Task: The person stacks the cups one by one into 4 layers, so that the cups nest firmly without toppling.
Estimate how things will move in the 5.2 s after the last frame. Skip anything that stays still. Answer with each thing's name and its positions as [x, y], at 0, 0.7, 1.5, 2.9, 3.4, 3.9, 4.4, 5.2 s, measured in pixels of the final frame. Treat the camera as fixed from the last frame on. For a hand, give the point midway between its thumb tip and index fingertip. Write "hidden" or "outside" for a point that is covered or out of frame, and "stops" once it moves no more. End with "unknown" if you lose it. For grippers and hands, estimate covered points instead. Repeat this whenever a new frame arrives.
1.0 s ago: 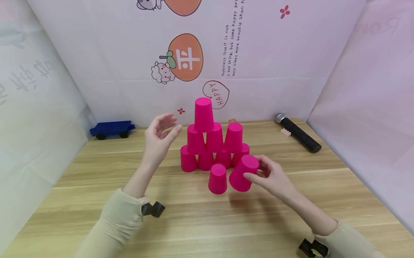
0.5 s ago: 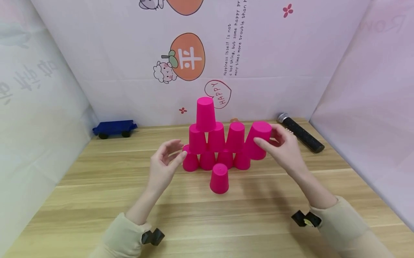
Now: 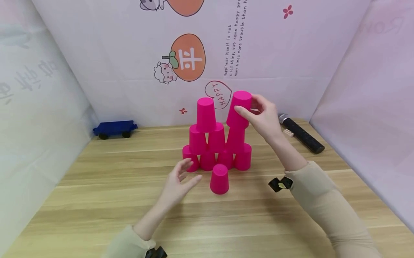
pink plastic cup: [239, 110] [228, 114] stops
pink plastic cup: [220, 179] [220, 179] [220, 179] [197, 165] [187, 137] [192, 108] [204, 92] [217, 82]
left hand: [200, 167] [217, 170] [225, 172] [203, 156] [191, 127] [196, 96] [209, 78] [223, 69]
right hand: [243, 102] [231, 106] [231, 107] [257, 124] [259, 148] [251, 155] [248, 155] [247, 154]

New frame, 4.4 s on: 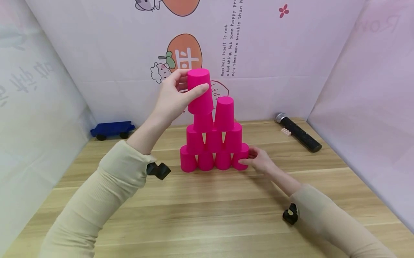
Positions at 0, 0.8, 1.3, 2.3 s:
pink plastic cup: [200, 92] [213, 82] stops
left hand: [204, 78] [219, 69] [220, 73] [188, 75]

